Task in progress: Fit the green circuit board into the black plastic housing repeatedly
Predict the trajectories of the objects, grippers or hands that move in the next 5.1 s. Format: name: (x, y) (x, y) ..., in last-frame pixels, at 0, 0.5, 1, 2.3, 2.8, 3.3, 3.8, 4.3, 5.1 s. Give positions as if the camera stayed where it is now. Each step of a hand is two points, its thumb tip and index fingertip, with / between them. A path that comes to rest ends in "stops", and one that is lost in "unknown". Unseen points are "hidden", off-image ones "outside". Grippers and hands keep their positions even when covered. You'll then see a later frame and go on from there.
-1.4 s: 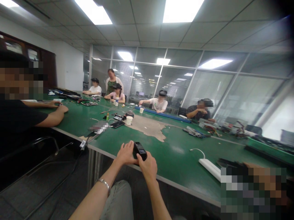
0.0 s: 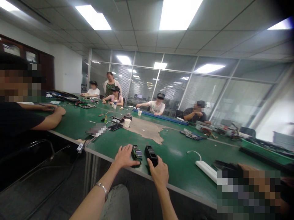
black plastic housing: (151, 156) (141, 150) (142, 150) (138, 152) (149, 151) (148, 155) (143, 149) (140, 151) (141, 148)
right hand: (151, 159)/(157, 157) (143, 154)/(146, 152) (143, 153)/(147, 151) (138, 155)/(141, 153) (150, 155)/(155, 153) (149, 159)/(155, 156) (144, 151)/(147, 150) (140, 153)/(145, 153) (142, 151)/(146, 148)

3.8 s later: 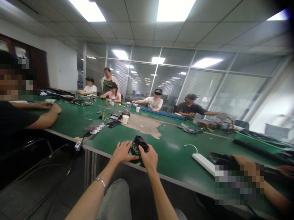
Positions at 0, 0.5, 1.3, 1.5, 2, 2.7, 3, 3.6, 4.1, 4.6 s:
black plastic housing: (141, 144) (138, 146) (139, 143) (149, 145) (150, 151) (144, 143) (142, 144) (140, 148) (150, 142) (150, 151)
right hand: (142, 146)/(145, 145) (138, 147)/(142, 147) (139, 146)/(144, 143) (148, 147)/(152, 146) (149, 154)/(157, 151) (144, 145)/(148, 144) (142, 145)/(147, 147) (138, 150)/(146, 148) (150, 146)/(155, 144) (150, 152)/(160, 150)

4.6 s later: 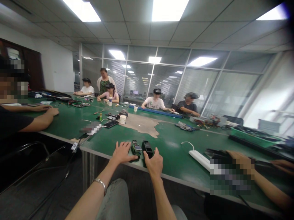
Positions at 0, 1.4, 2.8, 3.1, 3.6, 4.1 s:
black plastic housing: (147, 150) (138, 143) (150, 146) (150, 151) (150, 151) (141, 144)
right hand: (147, 151)/(156, 148) (138, 144)/(142, 144) (149, 149)/(155, 147) (148, 153)/(156, 151) (150, 151)/(154, 151) (140, 146)/(144, 145)

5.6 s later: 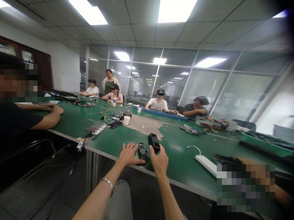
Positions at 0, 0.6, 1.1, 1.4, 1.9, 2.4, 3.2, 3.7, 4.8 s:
black plastic housing: (154, 143) (155, 154) (153, 149) (146, 148) (144, 148) (142, 151) (155, 153) (154, 155) (145, 149)
right hand: (152, 147)/(158, 145) (153, 157)/(161, 155) (153, 153)/(157, 151) (146, 150)/(149, 148) (143, 150)/(146, 149) (141, 153)/(150, 150) (155, 154)/(161, 153) (153, 158)/(162, 155) (145, 153)/(150, 149)

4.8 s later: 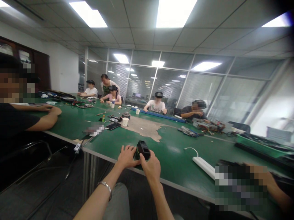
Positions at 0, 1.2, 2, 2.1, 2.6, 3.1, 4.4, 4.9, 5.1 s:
black plastic housing: (143, 150) (143, 148) (141, 152) (141, 152) (155, 154) (155, 157) (143, 149) (143, 153) (143, 153)
right hand: (143, 155)/(149, 151) (142, 150)/(146, 151) (141, 156)/(145, 156) (141, 156)/(145, 155) (154, 157)/(160, 157) (151, 159)/(161, 157) (143, 150)/(149, 147) (144, 151)/(148, 149) (141, 154)/(149, 150)

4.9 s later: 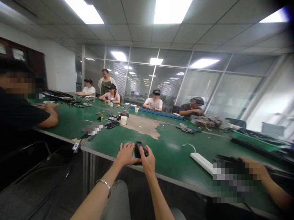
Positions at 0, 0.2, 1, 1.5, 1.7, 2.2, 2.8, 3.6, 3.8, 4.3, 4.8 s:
black plastic housing: (141, 150) (141, 150) (141, 150) (151, 150) (151, 153) (151, 154) (154, 147) (140, 149) (141, 149) (140, 150) (152, 149)
right hand: (142, 148)/(146, 146) (139, 151)/(147, 147) (140, 150)/(145, 148) (151, 151)/(156, 149) (150, 153)/(156, 151) (148, 155)/(159, 151) (155, 149)/(158, 149) (139, 151)/(145, 148) (139, 150)/(149, 146) (140, 152)/(145, 148) (152, 150)/(157, 149)

